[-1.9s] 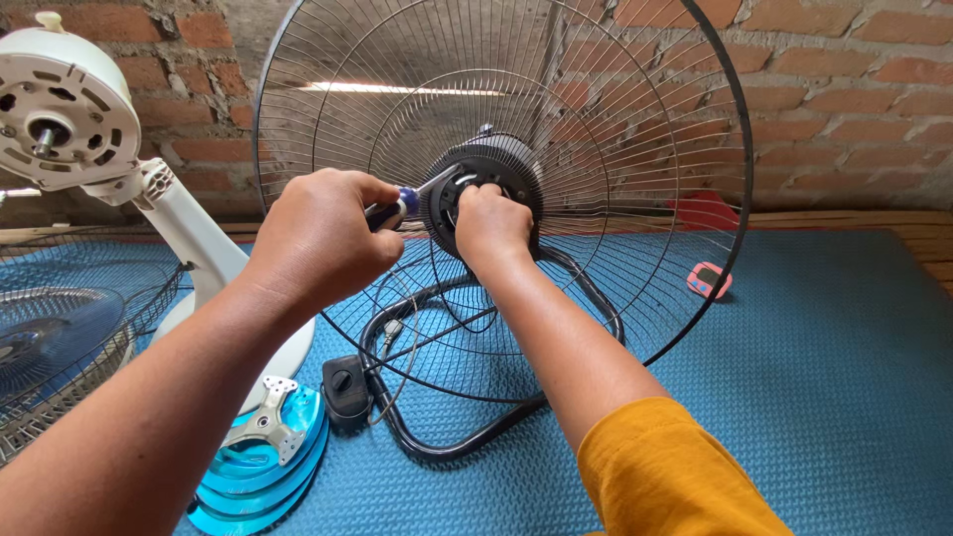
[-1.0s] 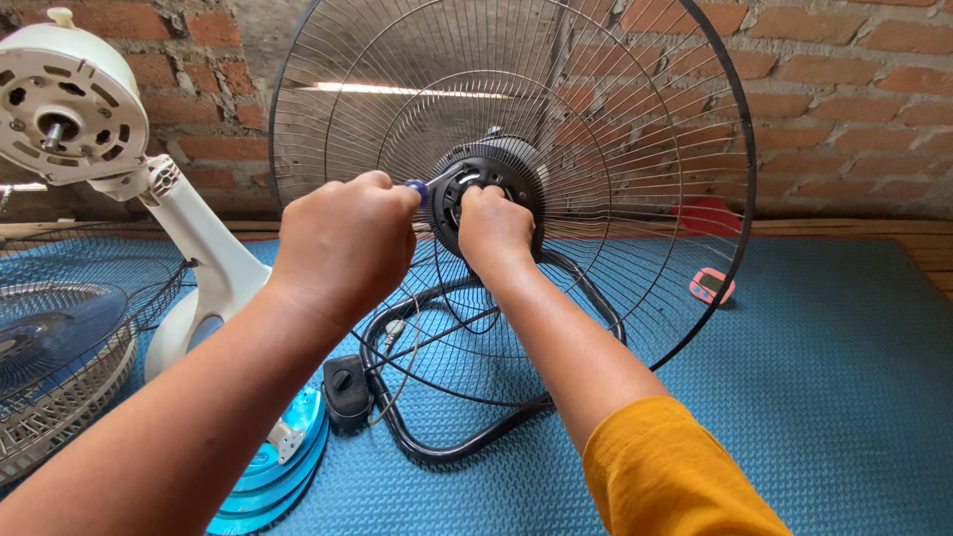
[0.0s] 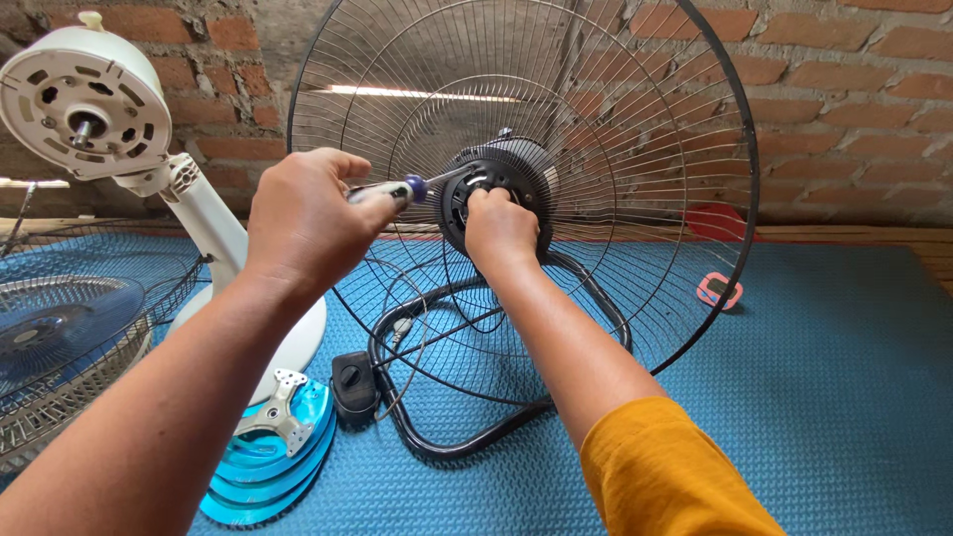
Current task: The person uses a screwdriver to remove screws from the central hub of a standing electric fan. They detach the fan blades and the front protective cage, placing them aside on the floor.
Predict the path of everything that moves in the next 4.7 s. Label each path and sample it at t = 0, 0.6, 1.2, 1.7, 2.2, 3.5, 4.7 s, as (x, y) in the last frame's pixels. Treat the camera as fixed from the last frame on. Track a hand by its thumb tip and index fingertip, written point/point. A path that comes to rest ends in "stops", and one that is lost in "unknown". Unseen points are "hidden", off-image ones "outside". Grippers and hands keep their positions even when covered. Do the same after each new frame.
blue and white handled screwdriver: (408, 189) (407, 193) (411, 190) (411, 195) (413, 196) (423, 193) (443, 187)
left hand: (386, 201)/(363, 175) (376, 220)/(348, 176) (390, 203)/(355, 168) (389, 227)/(359, 178) (397, 218)/(362, 189) (411, 222)/(384, 204) (414, 216)/(412, 213)

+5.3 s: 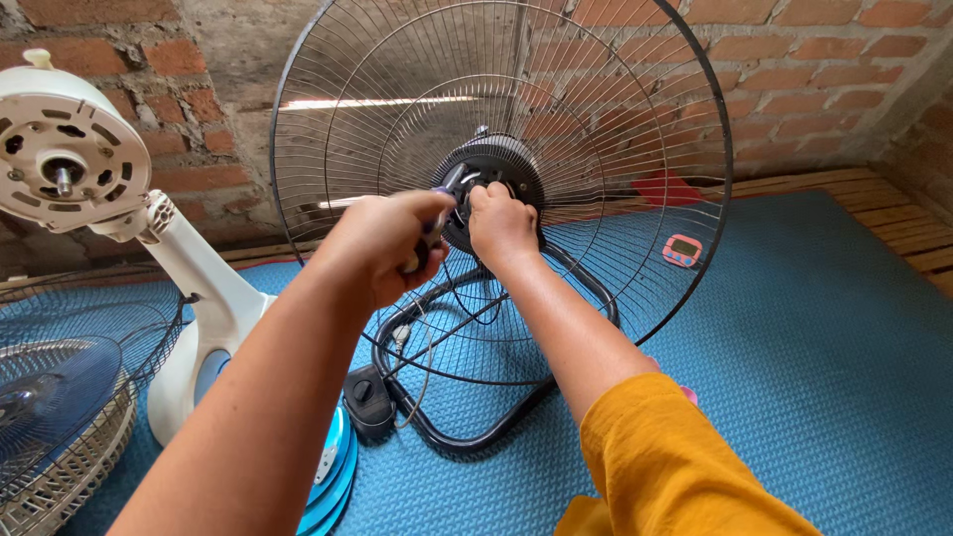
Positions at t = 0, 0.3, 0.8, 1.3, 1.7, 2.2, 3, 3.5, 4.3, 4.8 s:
blue and white handled screwdriver: (441, 204) (438, 206) (437, 215) (470, 232) (503, 226) (509, 230) (516, 228) (514, 226) (521, 222) (535, 213)
left hand: (445, 205)/(442, 222) (428, 246)/(419, 235) (420, 220)/(438, 241) (465, 273)/(440, 249) (498, 258)/(474, 225) (500, 268)/(484, 250) (503, 267)/(493, 247) (494, 261)/(494, 253) (514, 246)/(506, 237) (516, 264)/(517, 244)
right hand: (477, 209)/(477, 206) (480, 210)/(480, 207) (478, 207)/(481, 207) (500, 230)/(509, 213) (527, 202)/(523, 212) (560, 229)/(573, 177) (551, 234)/(567, 193) (590, 217)/(619, 184) (585, 221)/(617, 194) (581, 223)/(615, 199)

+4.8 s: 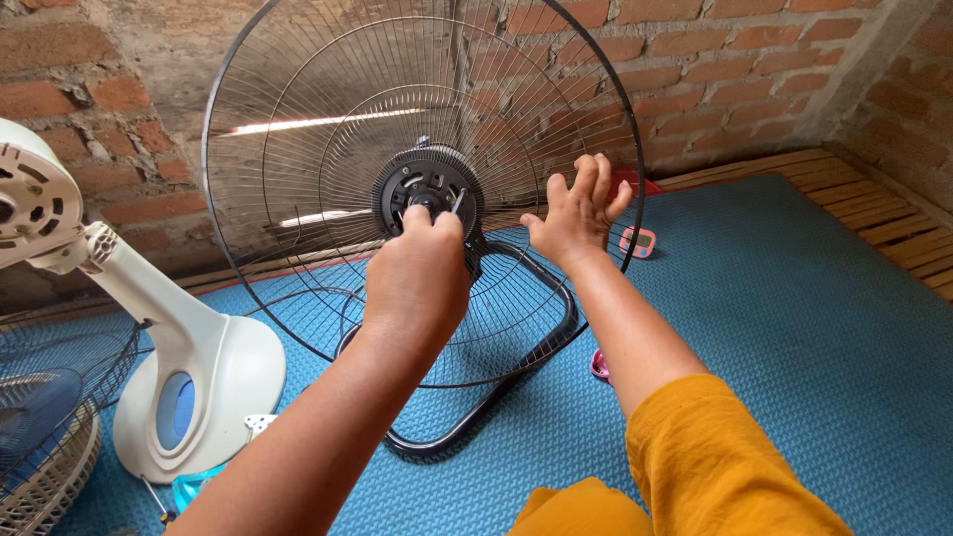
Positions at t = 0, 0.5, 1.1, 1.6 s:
blue and white handled screwdriver: (454, 210) (447, 215) (443, 222) (435, 222)
left hand: (442, 260)/(441, 242) (441, 219)/(429, 240) (445, 251)/(417, 244) (433, 247)/(402, 237)

